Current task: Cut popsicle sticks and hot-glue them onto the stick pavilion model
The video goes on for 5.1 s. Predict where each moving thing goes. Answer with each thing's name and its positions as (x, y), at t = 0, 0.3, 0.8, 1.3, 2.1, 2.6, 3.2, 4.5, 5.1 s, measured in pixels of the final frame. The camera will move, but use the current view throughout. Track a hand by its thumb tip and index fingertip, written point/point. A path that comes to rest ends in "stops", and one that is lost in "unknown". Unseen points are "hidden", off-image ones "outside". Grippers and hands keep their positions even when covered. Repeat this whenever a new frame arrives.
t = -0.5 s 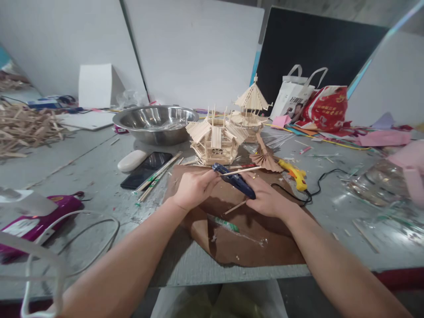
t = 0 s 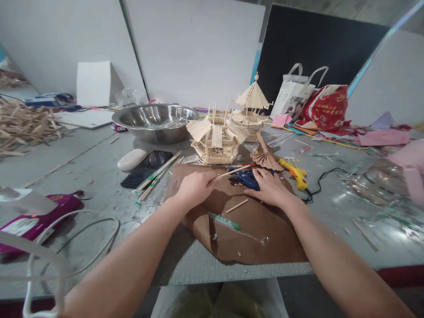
long wooden stick: (232, 172) (233, 182) (230, 187) (221, 178) (227, 179) (234, 184) (227, 200) (237, 181) (237, 180)
short wooden stick piece: hidden hidden hidden (237, 185) (231, 195) (238, 182) (238, 182) (246, 176) (246, 175)
left hand: (220, 179)/(212, 187) (225, 185)/(216, 191) (231, 189)/(221, 194) (223, 180)/(216, 186) (227, 182)/(225, 185) (235, 186)/(233, 192) (241, 189)/(236, 197) (231, 187)/(226, 196) (231, 188)/(225, 197)
right hand: (245, 188)/(251, 169) (241, 185)/(239, 173) (238, 189)/(239, 193) (239, 189)/(235, 188) (234, 197)/(234, 197) (237, 185)/(236, 187) (238, 183)/(237, 186) (250, 171)/(250, 177) (250, 171)/(249, 177)

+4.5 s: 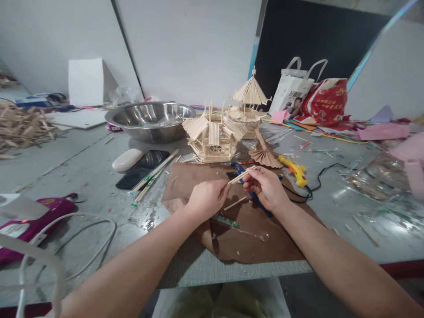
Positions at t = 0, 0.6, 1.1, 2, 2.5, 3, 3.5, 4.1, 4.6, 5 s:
long wooden stick: (235, 179) (235, 179) (219, 153) (219, 141) (220, 141) (236, 167) (240, 177) stops
short wooden stick piece: (244, 174) (244, 174) (239, 183) (236, 191) (236, 192) (240, 180) (245, 176) stops
left hand: (229, 186)/(224, 195) (229, 187)/(223, 196) (218, 165)/(220, 174) (223, 147)/(225, 152) (222, 146)/(225, 151) (230, 179)/(228, 190) (234, 187)/(232, 198) (234, 188)/(232, 198) (232, 188)/(225, 198) (231, 189)/(225, 199)
right hand: (248, 169)/(249, 175) (248, 169)/(247, 175) (244, 172)/(246, 177) (238, 179)/(240, 183) (237, 179)/(240, 184) (244, 171)/(244, 176) (247, 169)/(246, 172) stops

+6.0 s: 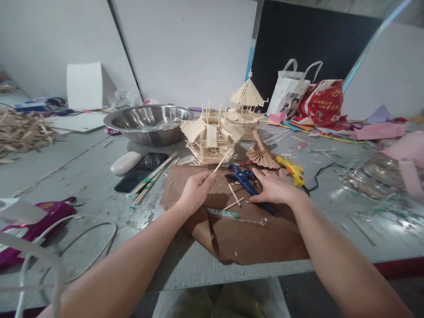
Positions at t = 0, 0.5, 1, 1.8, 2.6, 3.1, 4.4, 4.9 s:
blue-handled cutters: (246, 181) (245, 166) (233, 177) stops
long wooden stick: (221, 162) (216, 155) (223, 161) (226, 163) (227, 164) (227, 163) (229, 165) (231, 168)
right hand: (251, 200)/(252, 169) (259, 182)/(252, 165) (248, 191)/(238, 173) (243, 194)/(237, 176) (242, 193)/(237, 179) (241, 194)/(239, 185) (243, 194)/(235, 176) (244, 196)/(234, 180)

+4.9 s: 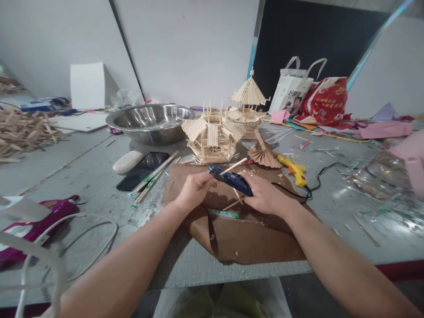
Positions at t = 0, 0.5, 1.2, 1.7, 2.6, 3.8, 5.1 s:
left hand: (216, 179)/(220, 184) (222, 180)/(219, 197) (223, 183)/(214, 196) (222, 182)/(225, 189) (222, 182)/(225, 190) (221, 181)/(222, 189) (218, 180)/(220, 178)
right hand: (246, 196)/(235, 179) (246, 196)/(234, 180) (244, 195)/(235, 177) (244, 195)/(235, 178) (243, 194)/(236, 178) (242, 193)/(237, 180) (246, 193)/(237, 170)

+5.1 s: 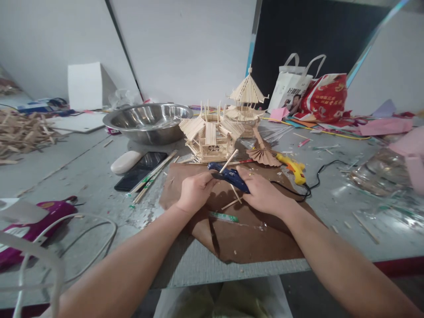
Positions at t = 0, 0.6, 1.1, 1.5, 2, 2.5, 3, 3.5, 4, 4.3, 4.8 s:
blue-handled cutters: (231, 177) (231, 177) (232, 176) (232, 176) (243, 171) (247, 174) stops
long wooden stick: (227, 163) (229, 168) (230, 166) (233, 167) (221, 159) (232, 176) (227, 186) (226, 188) (225, 187) (214, 177) hidden
left hand: (216, 179)/(218, 177) (212, 177)/(216, 176) (213, 178)/(216, 177) (214, 177)/(217, 175) (217, 175)/(214, 188) (221, 185)/(216, 192) (225, 189)/(219, 193) (223, 189)/(219, 194) (226, 188)/(219, 193) (215, 179)/(211, 182) (182, 166)/(181, 163)
right hand: (245, 192)/(236, 169) (245, 192)/(232, 168) (244, 192)/(233, 167) (246, 192)/(232, 170) (247, 182)/(246, 161) (245, 173)/(247, 156) (232, 186)/(234, 188) (233, 188)/(236, 191) (235, 183)/(239, 188) (236, 183)/(232, 183) (231, 205)/(229, 202)

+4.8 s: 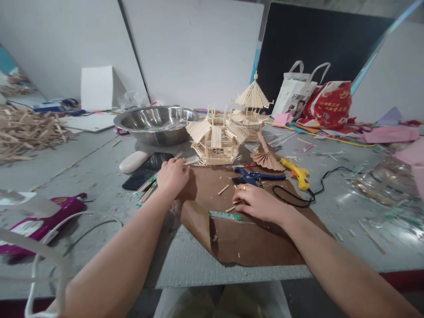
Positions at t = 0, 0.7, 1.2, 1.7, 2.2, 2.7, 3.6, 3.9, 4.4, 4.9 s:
pair of wooden chopsticks: (156, 175) (167, 166) (171, 156) (209, 141) (246, 173) (255, 174) (248, 166) (266, 161) (247, 178) (243, 177)
clear and green chopstick wrapper: (151, 183) (164, 167) (172, 158) (206, 145) (241, 176) (245, 179) (225, 170) (200, 168) (189, 168) (194, 179)
left hand: (188, 167)/(187, 164) (176, 171)/(174, 168) (170, 169)/(171, 168) (197, 161)/(198, 154) (226, 184)/(219, 190) (229, 189)/(222, 196) (211, 173)/(203, 183) (189, 167)/(185, 174) (187, 160)/(184, 159) (225, 189)/(227, 188)
right hand: (236, 208)/(233, 204) (239, 202)/(233, 206) (246, 200)/(231, 200) (245, 190)/(237, 186) (263, 165)/(255, 168) (250, 177)/(245, 176) (286, 154)/(280, 158) (303, 151)/(296, 156) (276, 155)/(272, 160) (258, 165)/(254, 166)

